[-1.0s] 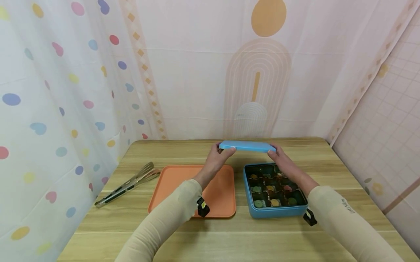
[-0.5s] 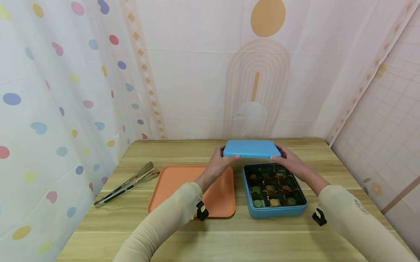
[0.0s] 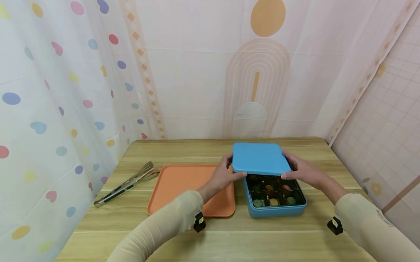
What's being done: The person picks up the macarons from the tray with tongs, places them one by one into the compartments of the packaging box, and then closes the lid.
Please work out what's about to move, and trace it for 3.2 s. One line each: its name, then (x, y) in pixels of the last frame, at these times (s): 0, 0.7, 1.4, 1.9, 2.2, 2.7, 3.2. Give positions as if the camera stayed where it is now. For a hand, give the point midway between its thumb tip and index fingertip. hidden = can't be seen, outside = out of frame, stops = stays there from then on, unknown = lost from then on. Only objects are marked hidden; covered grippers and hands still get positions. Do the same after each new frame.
blue square box lid: (261, 159) (270, 173) (273, 182) stops
left hand: (230, 162) (237, 179) (243, 190) (244, 193) (244, 194) (242, 188) (242, 180)
right hand: (271, 161) (281, 176) (286, 186) (287, 187) (287, 189) (286, 186) (280, 177)

